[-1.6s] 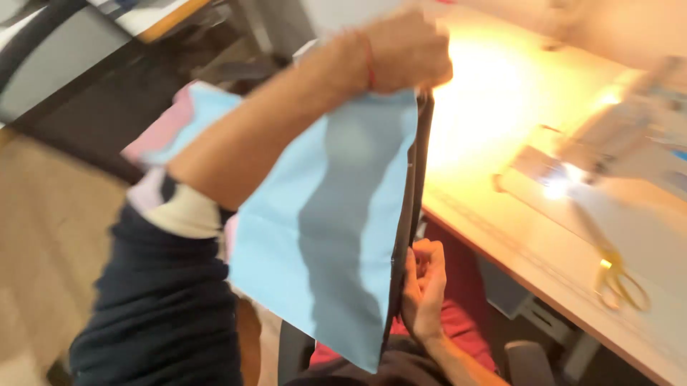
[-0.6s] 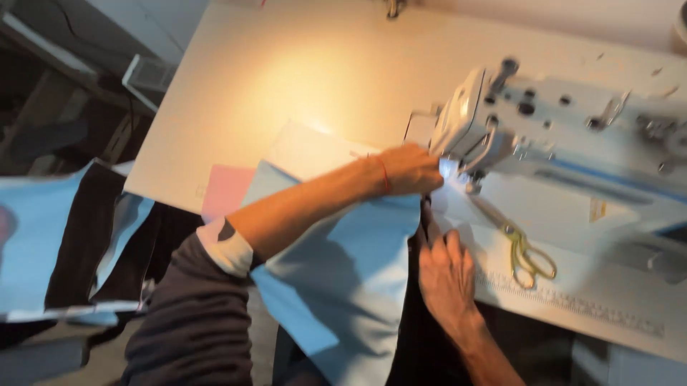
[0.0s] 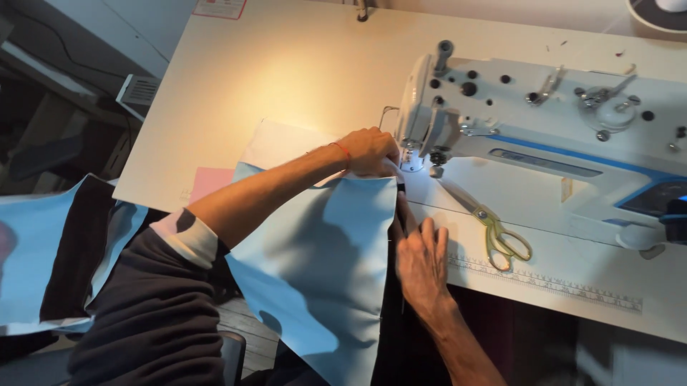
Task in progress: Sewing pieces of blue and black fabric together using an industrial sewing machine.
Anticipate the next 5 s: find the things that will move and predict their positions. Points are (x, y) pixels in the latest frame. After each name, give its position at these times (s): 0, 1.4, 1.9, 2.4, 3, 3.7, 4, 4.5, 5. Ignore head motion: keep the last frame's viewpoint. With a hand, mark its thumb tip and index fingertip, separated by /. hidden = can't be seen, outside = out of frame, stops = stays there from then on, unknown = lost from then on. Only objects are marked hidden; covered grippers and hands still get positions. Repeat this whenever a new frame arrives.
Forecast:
light blue fabric piece with black, pink and white panels: (317, 247) (331, 222) (332, 214) (335, 211) stops
left hand: (398, 178)/(390, 170) (408, 148)/(416, 131) (409, 140)/(417, 126) (408, 143)/(418, 126) (413, 144)/(425, 120) (410, 141)/(422, 125) (408, 139)/(418, 125) (411, 143)/(429, 117) (413, 139)/(425, 116)
right hand: (406, 245)/(395, 200) (405, 219)/(402, 180) (414, 190)/(414, 162) (412, 198)/(412, 179) (426, 187)/(426, 166) (410, 212)/(410, 186) (413, 210)/(409, 183) (407, 212)/(411, 177) (414, 211)/(411, 179)

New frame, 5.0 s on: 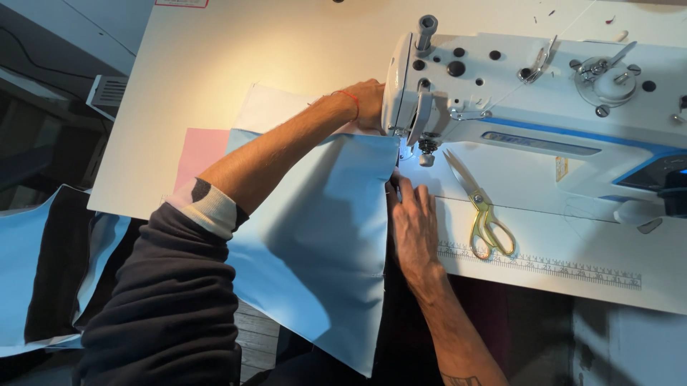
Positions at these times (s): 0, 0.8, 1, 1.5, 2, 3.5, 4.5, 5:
light blue fabric piece with black, pink and white panels: (313, 214) (279, 214) (280, 215) (284, 217) (281, 216) (279, 214) (290, 217) (291, 219)
left hand: (390, 135)/(402, 110) (387, 204)/(380, 194) (387, 200)/(379, 191) (391, 209)/(390, 182) (390, 207)/(389, 179) (391, 203)/(390, 179) (386, 298)/(370, 266) (395, 287)/(364, 264)
right hand: (394, 213)/(389, 180) (392, 225)/(390, 204) (391, 229)/(391, 217) (433, 164)/(443, 158) (510, 203)/(526, 191) (565, 246)/(619, 229) (395, 287)/(391, 273) (375, 307)/(374, 309)

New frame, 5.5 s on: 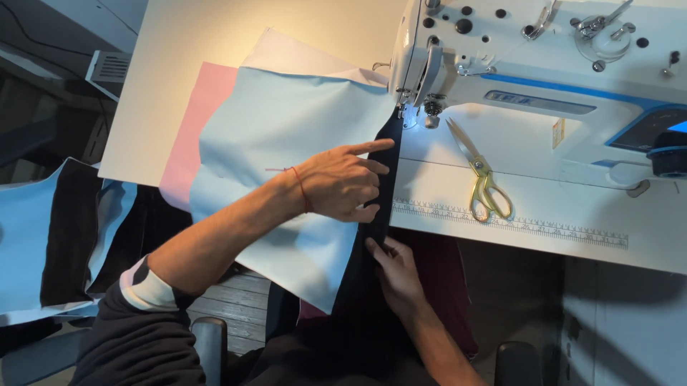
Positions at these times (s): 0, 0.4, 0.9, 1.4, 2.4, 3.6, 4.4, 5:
light blue fabric piece with black, pink and white panels: (284, 161) (293, 164) (281, 163) (284, 164) (283, 160) (286, 159) (286, 152) (284, 142)
left hand: (373, 207)/(352, 196) (381, 199)/(370, 178) (376, 181)/(374, 145) (376, 187)/(381, 138) (377, 181)/(385, 125) (394, 127)/(386, 120) (389, 140)/(386, 113) (391, 134)/(384, 111)

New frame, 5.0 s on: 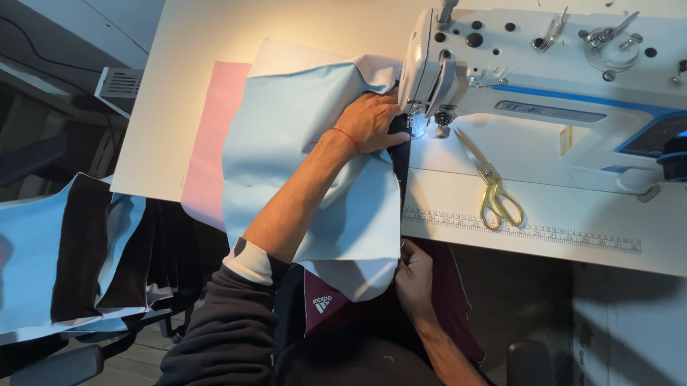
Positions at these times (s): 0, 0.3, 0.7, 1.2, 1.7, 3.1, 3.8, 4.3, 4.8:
light blue fabric piece with black, pink and white panels: (298, 150) (299, 147) (301, 142) (305, 137) (305, 141) (301, 123) (296, 130) (373, 145) (470, 169)
left hand: (405, 142)/(398, 119) (406, 145)/(406, 111) (406, 151)/(409, 105) (397, 160)/(392, 130) (393, 162)/(395, 123) (393, 143)/(402, 109) (394, 137)/(402, 104) (412, 261)/(420, 216) (487, 278)/(516, 259)
right hand: (388, 251)/(384, 245) (390, 247)/(386, 242) (392, 246)/(386, 245) (391, 243)/(386, 245) (393, 245)/(388, 247) (398, 242)/(378, 240) (394, 249)/(379, 254) unknown

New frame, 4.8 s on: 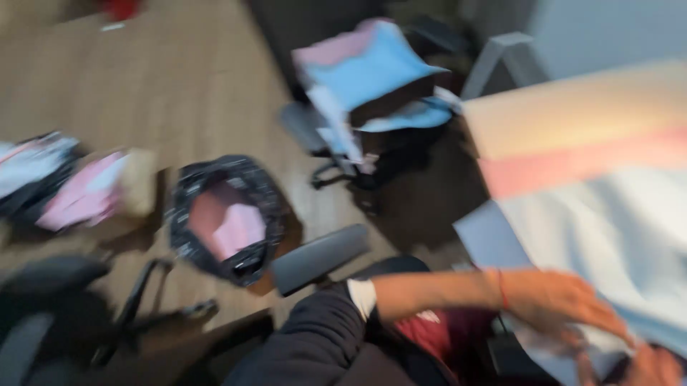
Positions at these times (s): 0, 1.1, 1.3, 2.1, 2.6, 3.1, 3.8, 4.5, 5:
light blue fabric piece with black, pink and white panels: (612, 231) (448, 147) (441, 153) (448, 145) (461, 145) (456, 143) (454, 148) (452, 145) (451, 142)
left hand: (580, 348)/(630, 345) (471, 278)/(482, 271) (464, 285)/(476, 276) (477, 300)/(479, 295) (518, 276)/(531, 286) (489, 222)/(497, 222) (463, 230)/(506, 227) (497, 232)/(485, 221) (514, 236)/(513, 209)
right hand: (571, 344)/(611, 317) (486, 308)/(497, 281) (480, 306)/(493, 280) (502, 306)/(494, 296) (496, 295)/(486, 288) (486, 293)/(473, 291) (487, 287)/(478, 294) (484, 284)/(468, 290) (488, 282)/(474, 283)

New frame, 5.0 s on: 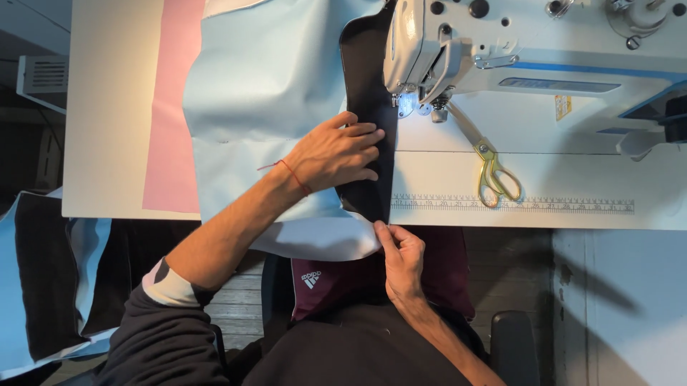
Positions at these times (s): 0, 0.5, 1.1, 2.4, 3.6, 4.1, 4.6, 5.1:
light blue fabric piece with black, pink and white panels: (274, 118) (271, 113) (267, 114) (268, 111) (272, 90) (273, 79) stops
left hand: (374, 178)/(361, 154) (375, 162)/(359, 146) (371, 166)/(377, 132) (373, 160)/(379, 127) (374, 134)/(382, 101) (378, 121)/(382, 89) (377, 111)/(379, 82) (379, 117)/(377, 86)
right hand: (380, 227)/(370, 233) (379, 224)/(370, 234) (376, 225)/(369, 231) (379, 172)/(388, 136) (379, 154)/(394, 120) (382, 143)/(398, 108) (385, 150)/(409, 113) (386, 195)/(392, 168)

